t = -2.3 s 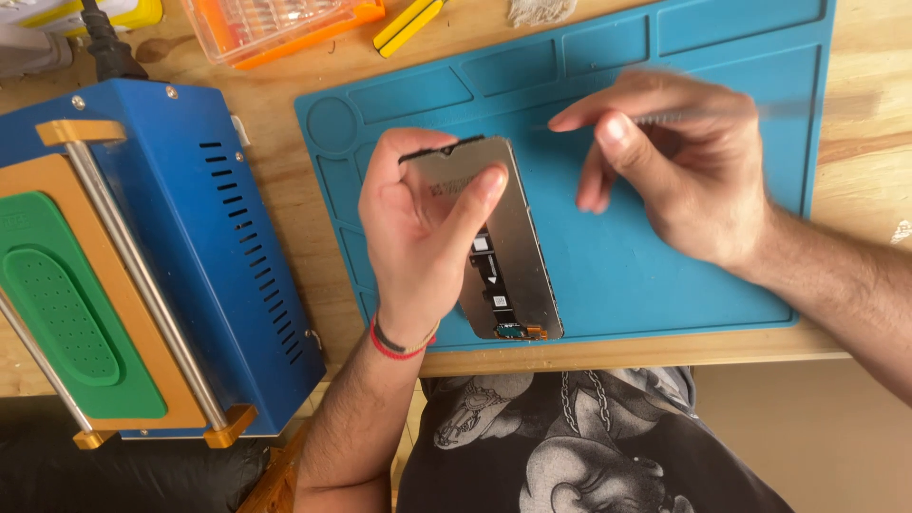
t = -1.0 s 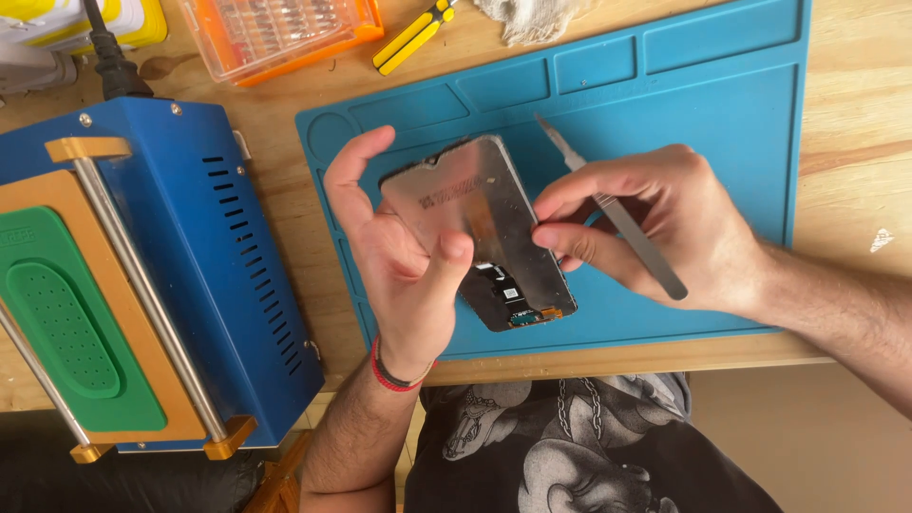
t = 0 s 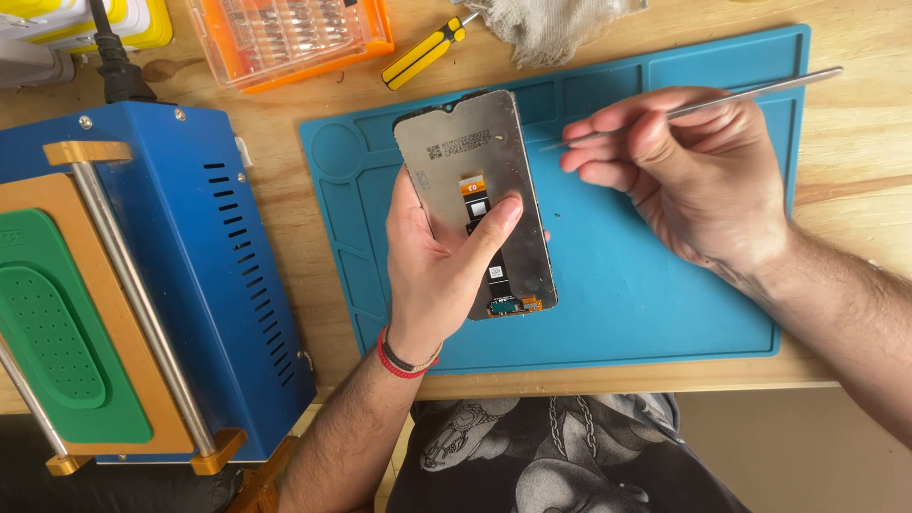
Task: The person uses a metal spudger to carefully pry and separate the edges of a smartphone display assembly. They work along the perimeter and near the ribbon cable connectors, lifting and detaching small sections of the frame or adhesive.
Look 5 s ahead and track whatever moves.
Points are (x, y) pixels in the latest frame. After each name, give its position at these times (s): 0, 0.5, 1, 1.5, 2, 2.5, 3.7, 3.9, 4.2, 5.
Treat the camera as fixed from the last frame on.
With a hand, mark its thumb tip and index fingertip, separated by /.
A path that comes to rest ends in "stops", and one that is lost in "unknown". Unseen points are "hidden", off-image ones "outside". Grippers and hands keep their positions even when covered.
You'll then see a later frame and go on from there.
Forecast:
smartphone display assembly: (479, 205) (485, 210) (486, 212) (485, 215) (484, 213) (485, 216) (487, 204) (495, 177) (496, 178) (484, 173)
scalpel-like metal spudger: (701, 105) (679, 120) (691, 129) (690, 137) (693, 141) (695, 135) (687, 142) (706, 129) (705, 134) (683, 151)
left hand: (516, 203)/(474, 161) (519, 197)/(479, 167) (518, 195)/(484, 158) (519, 196)/(488, 163) (519, 196)/(491, 163) (516, 197)/(490, 163) (519, 182)/(488, 154) (531, 158)/(496, 125) (531, 160)/(497, 122) (515, 154)/(481, 125)
right hand: (632, 134)/(605, 123) (561, 189)/(590, 171) (557, 196)/(591, 177) (558, 202)/(591, 177) (556, 201)/(592, 177) (558, 202)/(594, 177) (561, 221)/(589, 194) (572, 202)/(604, 175) (570, 199)/(605, 171) (561, 230)/(591, 204)

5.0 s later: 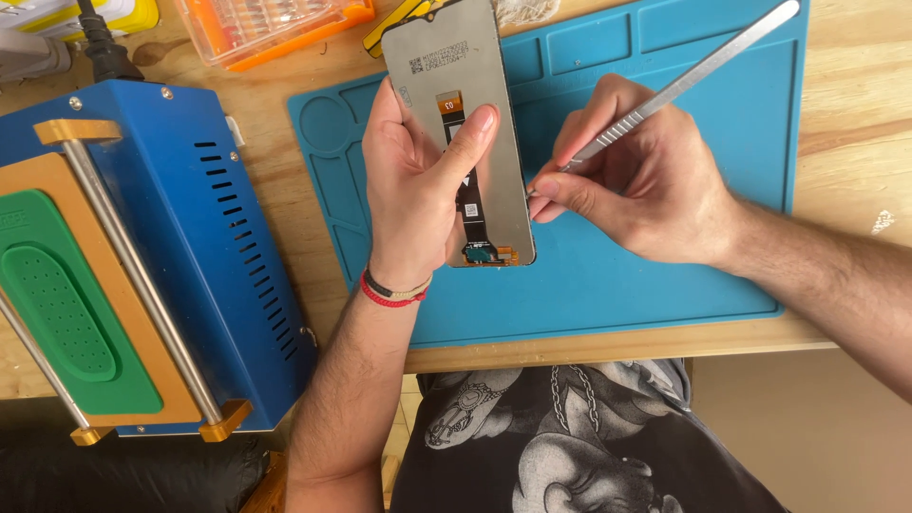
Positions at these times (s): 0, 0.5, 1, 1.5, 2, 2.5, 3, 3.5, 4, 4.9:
smartphone display assembly: (460, 135) (461, 136) (459, 126) (467, 112) (468, 115) (468, 111) (461, 110) stops
scalpel-like metal spudger: (661, 100) (664, 102) (661, 89) (696, 76) (676, 87) (671, 82) (667, 96) (675, 94) (678, 99) (666, 96)
left hand: (488, 113)/(454, 86) (489, 112)/(459, 83) (483, 116)/(459, 87) (499, 130)/(470, 84) (501, 129)/(474, 106) (499, 124)/(475, 102) (490, 121)/(467, 98) stops
right hand: (541, 190)/(570, 162) (538, 188)/(569, 159) (543, 171)/(575, 141) (553, 139)/(584, 118) (542, 148)/(574, 129) (543, 147)/(580, 128) (541, 175)/(575, 144) stops

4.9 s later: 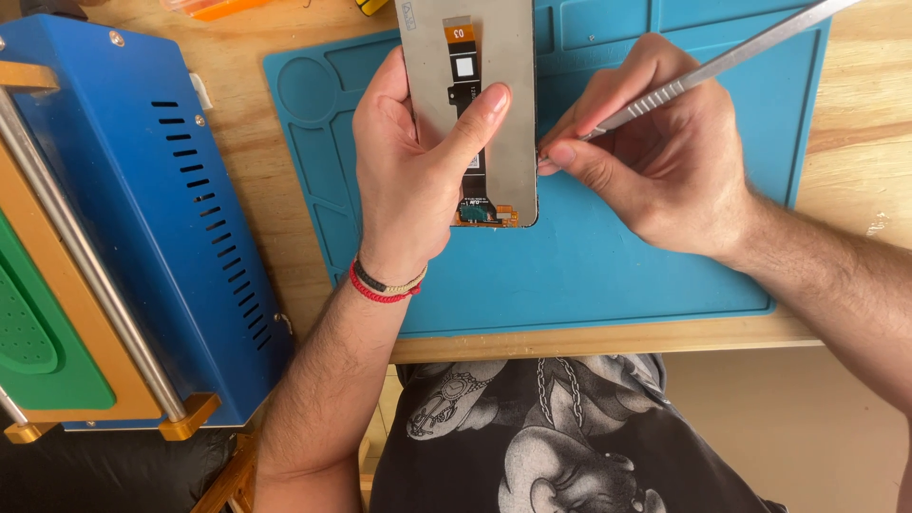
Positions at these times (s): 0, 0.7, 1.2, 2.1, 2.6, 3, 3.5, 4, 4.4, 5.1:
smartphone display assembly: (467, 77) (470, 78) (469, 75) (469, 78) (468, 77) (465, 75) (475, 83) (449, 80) (460, 76) (449, 76)
scalpel-like metal spudger: (698, 76) (704, 68) (694, 66) (692, 69) (693, 63) (722, 53) (638, 163) (731, 104) (732, 65) (707, 62)
left hand: (502, 90)/(476, 70) (505, 92)/(477, 71) (504, 91)/(476, 68) (505, 92)/(476, 75) (503, 91)/(475, 71) (499, 91)/(471, 61) (517, 122)/(466, 102) (490, 91)/(454, 59) (517, 117)/(460, 26) (530, 114)/(433, 42)
right hand: (550, 152)/(595, 121) (550, 147)/(595, 118) (551, 151)/(589, 122) (551, 146)/(590, 121) (552, 141)/(592, 116) (577, 122)/(605, 101) (544, 166)/(557, 165) (641, 66)/(603, 36) (598, 111)/(600, 96) (557, 134)/(606, 109)

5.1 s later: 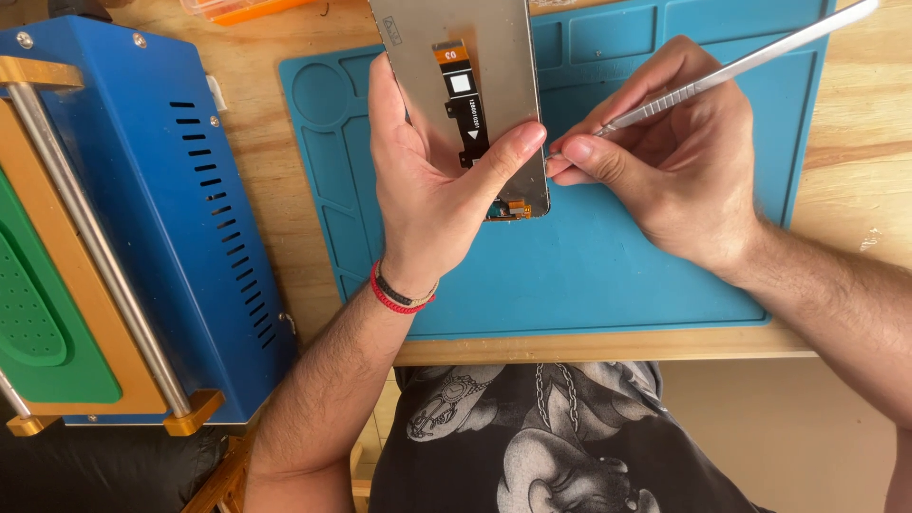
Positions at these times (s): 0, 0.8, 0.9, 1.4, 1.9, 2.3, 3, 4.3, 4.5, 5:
smartphone display assembly: (463, 87) (462, 82) (462, 81) (462, 81) (468, 81) (466, 82) (465, 79) (446, 74) stops
scalpel-like metal spudger: (710, 81) (713, 89) (714, 92) (707, 87) (717, 93) (707, 95) (712, 86) (704, 102) (709, 100) (699, 102)
left hand: (540, 126)/(450, 54) (536, 117)/(456, 64) (534, 116)/(453, 61) (534, 115)/(455, 61) (540, 117)/(462, 60) (536, 119)/(460, 66) (535, 116)/(461, 56) (520, 104)/(446, 49) stops
right hand: (565, 145)/(612, 122) (563, 150)/(612, 125) (560, 155)/(609, 131) (560, 157)/(609, 130) (562, 153)/(618, 131) (557, 168)/(610, 136) (564, 154)/(614, 130) (557, 168)/(603, 142) (561, 165)/(607, 140) (552, 181)/(602, 146)

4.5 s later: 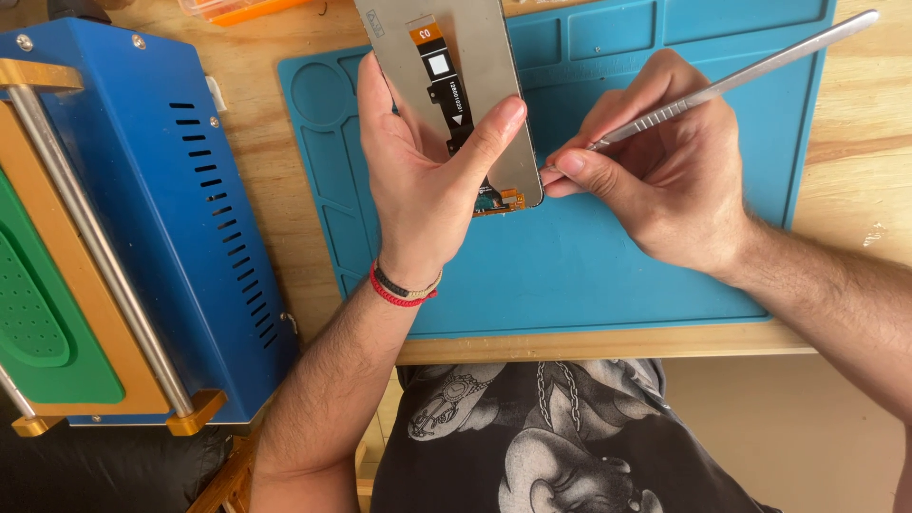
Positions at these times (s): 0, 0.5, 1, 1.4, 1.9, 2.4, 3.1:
smartphone display assembly: (443, 70) (441, 72) (437, 69) (434, 69) (424, 70) (404, 68) (400, 87)
scalpel-like metal spudger: (707, 94) (697, 95) (705, 95) (699, 95) (694, 92) (694, 63) (678, 179)
left hand: (517, 101)/(442, 50) (513, 105)/(441, 59) (509, 101)/(438, 54) (513, 101)/(436, 54) (502, 97)/(431, 61) (481, 93)/(407, 49) (503, 135)/(400, 114)
right hand: (558, 161)/(604, 136) (550, 178)/(599, 142) (558, 165)/(601, 135) (554, 165)/(595, 139) (555, 170)/(598, 137) (577, 127)/(608, 107) (572, 179)/(563, 157)

